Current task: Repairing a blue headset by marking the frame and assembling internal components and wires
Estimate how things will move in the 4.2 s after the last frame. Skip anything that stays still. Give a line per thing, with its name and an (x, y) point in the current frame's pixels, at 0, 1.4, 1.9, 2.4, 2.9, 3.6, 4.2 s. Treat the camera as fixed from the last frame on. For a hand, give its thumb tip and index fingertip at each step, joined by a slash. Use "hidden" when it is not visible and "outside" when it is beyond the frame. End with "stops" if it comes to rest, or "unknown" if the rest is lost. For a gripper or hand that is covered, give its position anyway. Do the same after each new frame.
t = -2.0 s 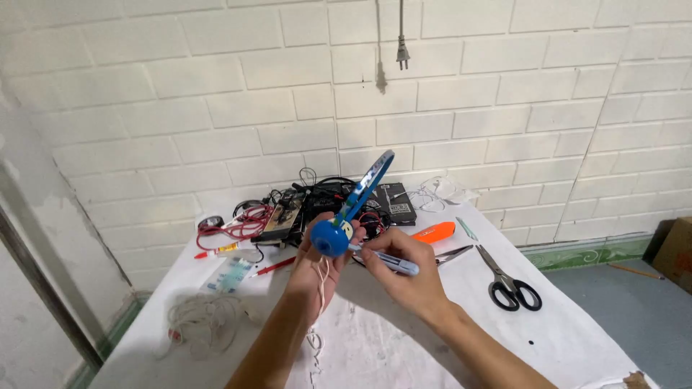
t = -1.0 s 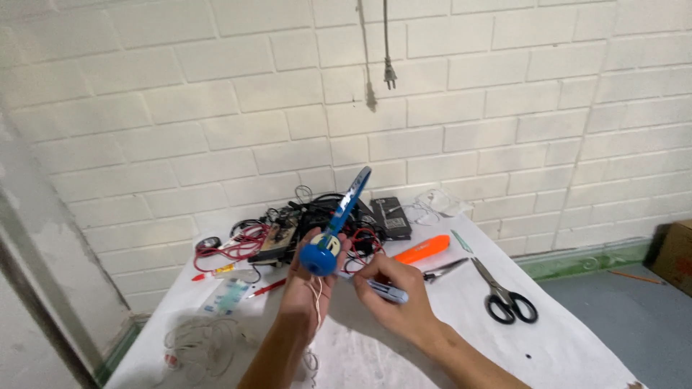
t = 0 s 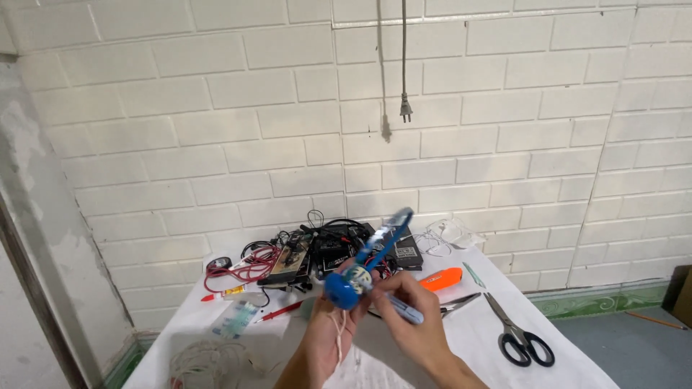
blue headset: (364, 263) (359, 277) (363, 281) (365, 271) (361, 277) (371, 284) (365, 278)
pale blue pen-shaped tool: (400, 307) (389, 316) (396, 321) (398, 316) (395, 319) (396, 315) (406, 308)
left hand: (349, 284)/(352, 261) (336, 281)/(349, 260) (335, 276)/(353, 262) (348, 283)/(358, 265) (335, 278)/(356, 265) (333, 282)/(357, 266) (342, 289)/(352, 264)
right hand: (374, 294)/(376, 297) (368, 311)/(371, 310) (377, 312)/(378, 319) (377, 306)/(381, 312) (380, 311)/(381, 317) (371, 304)/(378, 306) (386, 294)/(390, 303)

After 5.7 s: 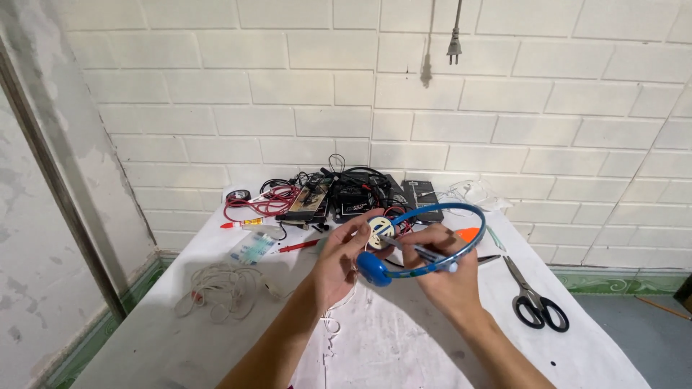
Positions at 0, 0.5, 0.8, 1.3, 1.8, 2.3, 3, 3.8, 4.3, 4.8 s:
blue headset: (413, 243) (404, 232) (393, 227) (380, 237) (396, 247) (394, 244) (391, 244) (383, 238) (384, 244) (394, 251)
pale blue pen-shaped tool: (426, 254) (430, 241) (411, 261) (412, 261) (420, 254) (421, 258) (408, 270) (420, 263) (416, 270) (411, 276)
left hand: (367, 222)/(381, 210) (359, 221)/(374, 211) (354, 218)/(369, 205) (362, 219)/(376, 211) (364, 222)/(376, 213) (361, 220)/(374, 214) (363, 217)/(377, 214) (361, 218)/(373, 213) (363, 218)/(376, 212) (371, 220)/(382, 215)
right hand: (396, 244)/(400, 241) (407, 236)/(417, 230) (382, 251)/(390, 248) (383, 255)/(394, 245) (398, 248)/(405, 243) (400, 249)/(407, 246) (383, 262)/(390, 253) (400, 250)/(407, 253) (393, 263)/(402, 260) (381, 267)/(387, 262)

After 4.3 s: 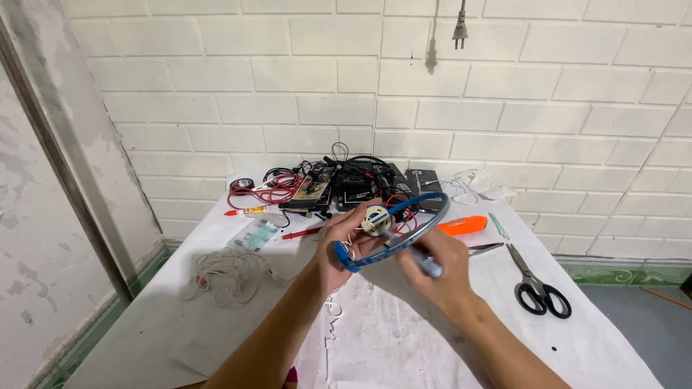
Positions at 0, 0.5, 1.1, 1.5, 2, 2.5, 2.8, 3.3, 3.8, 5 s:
blue headset: (387, 230) (397, 238) (373, 225) (300, 188) (296, 185) (307, 241) (286, 274) (273, 271) (406, 259) (420, 297)
pale blue pen-shaped tool: (418, 255) (413, 261) (419, 263) (428, 229) (387, 246) (344, 263) stops
small clear plastic bag of swabs: (254, 236) (254, 236) (254, 236) (254, 236) (254, 236) (254, 236) (254, 236) (254, 236) (254, 236) (347, 232)
left hand: (366, 205)/(379, 199) (374, 206)/(385, 202) (348, 206)/(362, 193) (287, 201)/(293, 191) (291, 198)/(297, 188) (300, 213)/(313, 196) (286, 240)/(301, 223) (276, 248)/(293, 234) (380, 231)/(388, 225) (351, 243)/(355, 210)
right hand: (396, 248)/(404, 246) (383, 252)/(389, 248) (398, 254)/(405, 263) (419, 233)/(421, 223) (392, 259)/(388, 240) (350, 222)/(366, 217) (313, 205)/(312, 213) (292, 198)/(289, 200) (451, 226)/(455, 198) (366, 234)/(362, 222)

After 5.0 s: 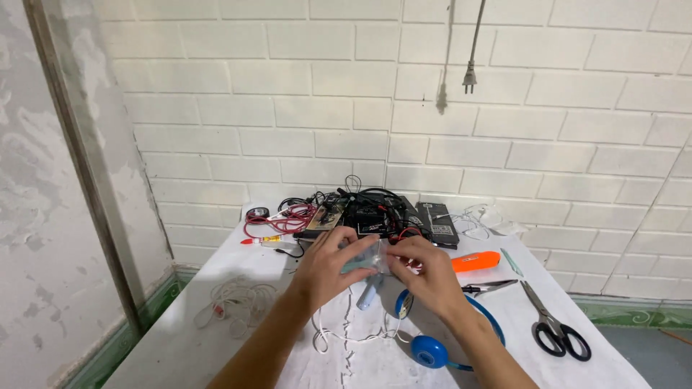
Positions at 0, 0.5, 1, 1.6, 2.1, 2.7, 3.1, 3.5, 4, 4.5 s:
blue headset: (448, 327) (448, 327) (448, 327) (451, 322) (416, 291) (391, 225) (387, 216) (365, 205) (401, 228) (402, 236)
small clear plastic bag of swabs: (365, 259) (367, 254) (334, 228) (279, 266) stops
cotton swab: hidden hidden (412, 229) hidden hidden (409, 247) (402, 254) (406, 237) (399, 245) (397, 261)
left hand: (371, 270)/(376, 238) (377, 269)/(376, 232) (352, 242)/(335, 213) (408, 293)/(417, 279) (390, 278)/(394, 278) (323, 222)/(382, 241) (331, 213)/(366, 220) (323, 214)/(332, 205) (349, 229)/(377, 233) (349, 233)/(389, 241)
right hand: (386, 262)/(382, 250) (385, 257)/(384, 247) (437, 217)/(425, 217) (436, 257)/(436, 254) (486, 214)/(485, 215) (409, 244)/(411, 238) (396, 253)/(397, 246) (403, 239)/(407, 229) (395, 248)/(394, 238) (384, 258)/(384, 254)

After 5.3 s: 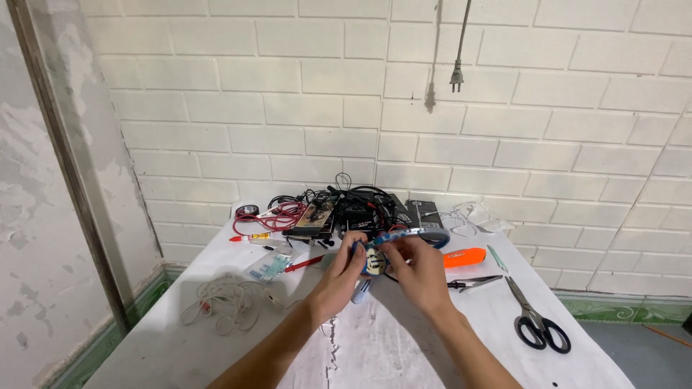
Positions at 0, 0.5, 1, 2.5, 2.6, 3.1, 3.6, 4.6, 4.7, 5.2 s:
right hand: (389, 248)/(385, 246) (377, 254)/(374, 248) (381, 249)/(377, 261) (371, 255)/(369, 255) (384, 255)/(385, 261) (374, 251)/(372, 253) (379, 252)/(372, 257) (386, 251)/(389, 265) (382, 252)/(385, 268) (378, 255)/(378, 263)

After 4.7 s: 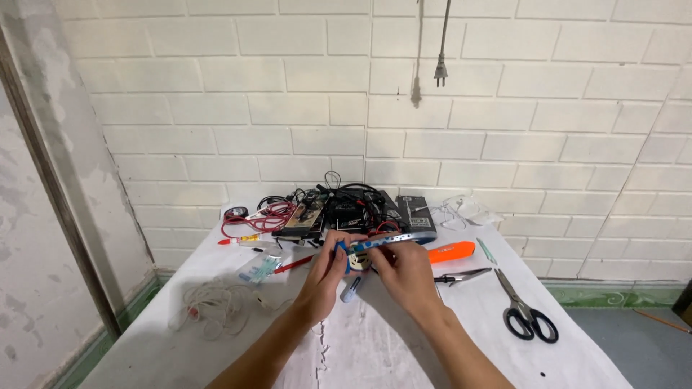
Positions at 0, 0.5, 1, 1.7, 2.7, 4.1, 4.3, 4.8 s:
left hand: (345, 248)/(362, 242) (343, 245)/(354, 250) (338, 245)/(350, 247) stops
right hand: (371, 249)/(375, 265) (367, 252)/(368, 261) (381, 244)/(382, 256) (373, 243)/(375, 253) (366, 245)/(367, 254) (374, 249)/(375, 264) (368, 254)/(369, 259) (362, 259)/(361, 260)

